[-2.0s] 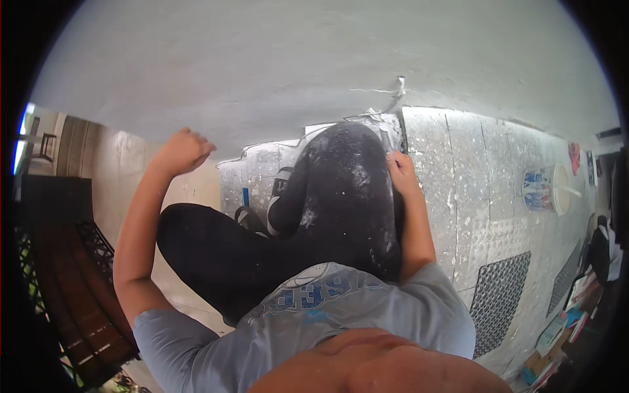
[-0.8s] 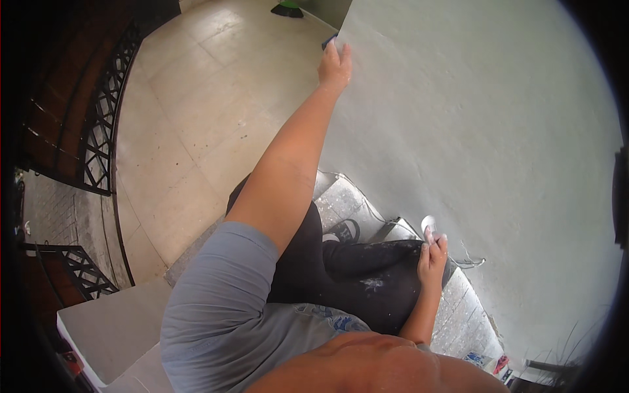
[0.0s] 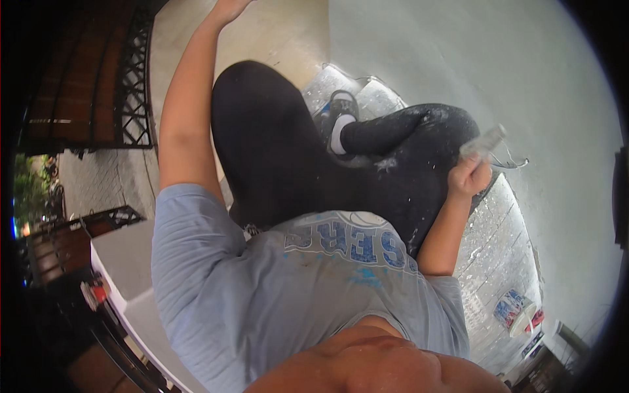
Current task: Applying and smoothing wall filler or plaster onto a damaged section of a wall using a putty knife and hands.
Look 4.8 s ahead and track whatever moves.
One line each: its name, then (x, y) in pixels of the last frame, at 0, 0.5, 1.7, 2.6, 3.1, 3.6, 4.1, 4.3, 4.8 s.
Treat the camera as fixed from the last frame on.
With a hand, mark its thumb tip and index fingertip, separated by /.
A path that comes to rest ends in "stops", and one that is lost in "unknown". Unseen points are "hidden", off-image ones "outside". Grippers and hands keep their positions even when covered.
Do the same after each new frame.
folded dusty sandpaper: (484, 143) (462, 163) (397, 152) (406, 130) (394, 75) (388, 76) (361, 73) (364, 65) outside
left hand: outside (265, 262)/(263, 261) outside (205, 46)/(208, 45) (238, 160)/(239, 166) (242, 152)/(243, 157) (211, 119)/(213, 123) (192, 52)/(191, 50) outside
right hand: (477, 150)/(471, 146) (458, 172)/(458, 171) (394, 163)/(398, 166) (398, 141)/(398, 146) (385, 83)/(382, 90) (382, 83)/(380, 92) (361, 84)/(363, 81) (361, 77)/(361, 66) outside

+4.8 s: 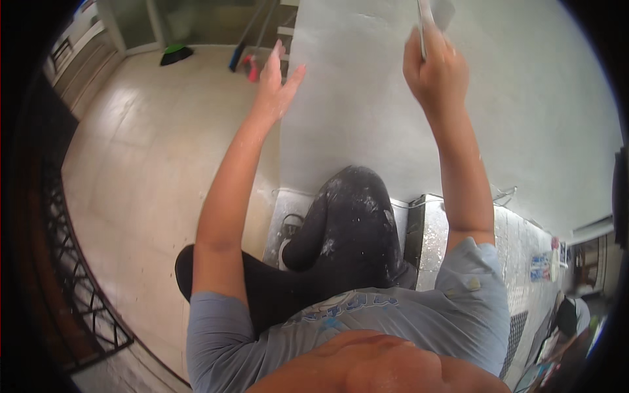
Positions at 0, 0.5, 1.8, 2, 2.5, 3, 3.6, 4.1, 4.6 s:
folded dusty sandpaper: (432, 16) (417, 6) (386, 40) (382, 46) (376, 40) (380, 44) (429, 20) (429, 23) (414, 40)
left hand: (310, 70)/(285, 43) (320, 81)/(286, 51) (331, 95)/(286, 57) (331, 94)/(286, 57) (331, 96)/(287, 58) (332, 96)/(290, 60) unknown
right hand: (416, 38)/(416, 4) (397, 17)/(402, 25) outside (366, 66)/(376, 40) (363, 56)/(366, 51) (371, 61)/(378, 46) (415, 21)/(418, 9) (413, 22)/(418, 15) (398, 60)/(402, 48)

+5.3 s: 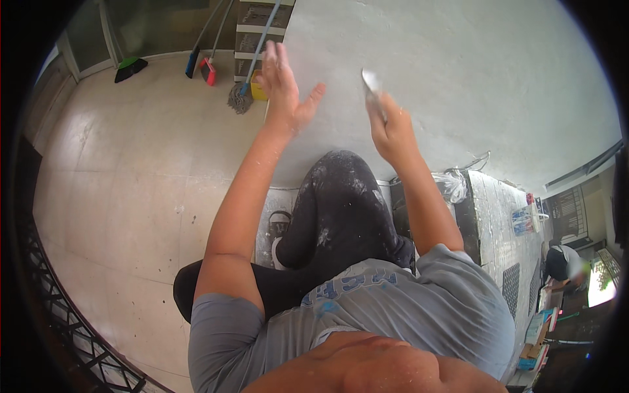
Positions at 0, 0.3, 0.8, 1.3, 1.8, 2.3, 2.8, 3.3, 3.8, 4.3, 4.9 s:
folded dusty sandpaper: (372, 90) (381, 114) (377, 126) (342, 90) (338, 87) (306, 67) (309, 70) (307, 71) (309, 73) (306, 70) (212, 48)
left hand: (324, 82)/(276, 44) (386, 129)/(386, 80) (378, 109)/(377, 90) (325, 63)/(313, 56) (322, 60)/(307, 49) (283, 41)/(266, 31) (285, 41)/(273, 30) (285, 42)/(270, 31) (296, 44)/(280, 32) (292, 41)/(275, 26) (179, 27)/(157, 22)
right hand: (373, 97)/(375, 82) (394, 108)/(377, 102) (380, 125)/(370, 115) (413, 124)/(422, 86) (410, 142)/(443, 87) (394, 136)/(431, 85) (383, 123)/(410, 82) (367, 135)/(394, 85) (365, 130)/(387, 88) (453, 16)/(484, 4) (421, 18)/outside

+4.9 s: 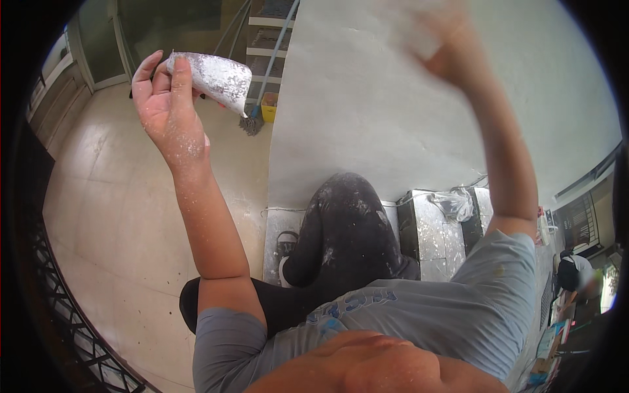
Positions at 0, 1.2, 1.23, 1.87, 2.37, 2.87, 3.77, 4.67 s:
folded dusty sandpaper: (214, 80) (254, 105) (251, 105) (219, 105) (225, 109) (305, 133) (390, 146) (403, 149)
left hand: (184, 61)/(165, 54) (242, 84)/(233, 92) (238, 82)/(230, 91) (202, 80)/(198, 92) (214, 78)/(203, 93) (279, 89)/(272, 91) (381, 149)/(367, 138) (390, 177)/(393, 150)
right hand: (410, 39)/(400, 15) (363, 75)/(369, 59) (346, 117)/(347, 101) (332, 100)/(337, 75) (448, 15)/outside (324, 224)/(318, 205) (381, 165)/(398, 145) (400, 152)/(408, 140)

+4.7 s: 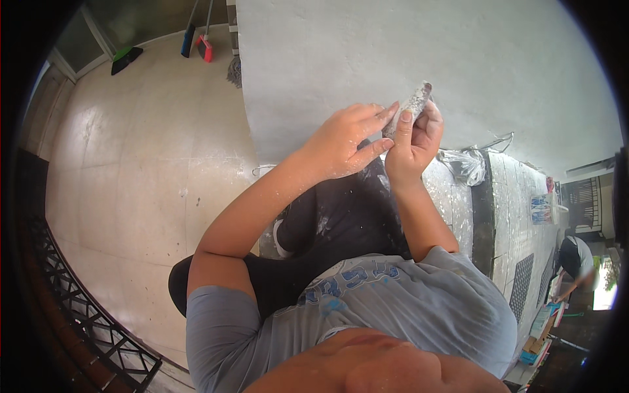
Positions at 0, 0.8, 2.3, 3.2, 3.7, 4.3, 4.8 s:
folded dusty sandpaper: (410, 108) (410, 110) (443, 84) (448, 2) (437, 14) (421, 22) (431, 17)
left hand: (391, 143)/(396, 108) (400, 170)/(397, 109) (299, 88)/(292, 39) outside outside (338, 172)/(353, 146) (335, 169)/(349, 145)
right hand: (406, 112)/(417, 96) (390, 114)/(388, 113) (429, 84)/(423, 86) (425, 17)/(428, 2) (420, 26)/(423, 7) (407, 39)/(411, 22) (421, 30)/(421, 9)

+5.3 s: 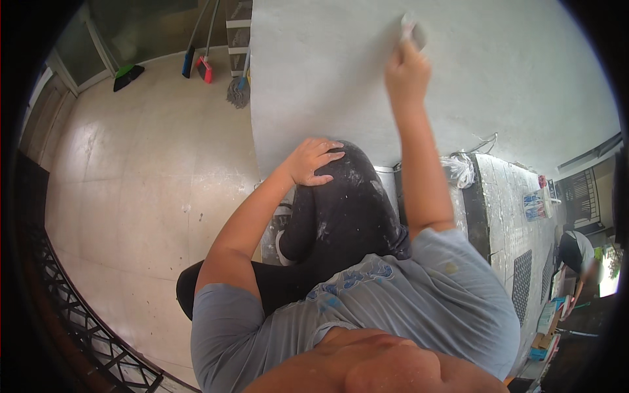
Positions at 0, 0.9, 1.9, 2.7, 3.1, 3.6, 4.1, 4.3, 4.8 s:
folded dusty sandpaper: (412, 31) (425, 1) (420, 26) (422, 20) (329, 143) stops
left hand: (333, 177)/(345, 154) (331, 175)/(338, 157) (331, 173)/(338, 157) (329, 171)/(339, 156) (321, 151)/(316, 146) (339, 33)/outside (384, 36)/outside (399, 65)/(417, 36) (407, 89)/(433, 91)
right hand: (401, 44)/(401, 25) (408, 21)/(407, 6) (404, 42)/(406, 23) (407, 38)/(405, 31) (333, 161)/(328, 146) (332, 161)/(326, 153) (334, 159)/(334, 158) stops

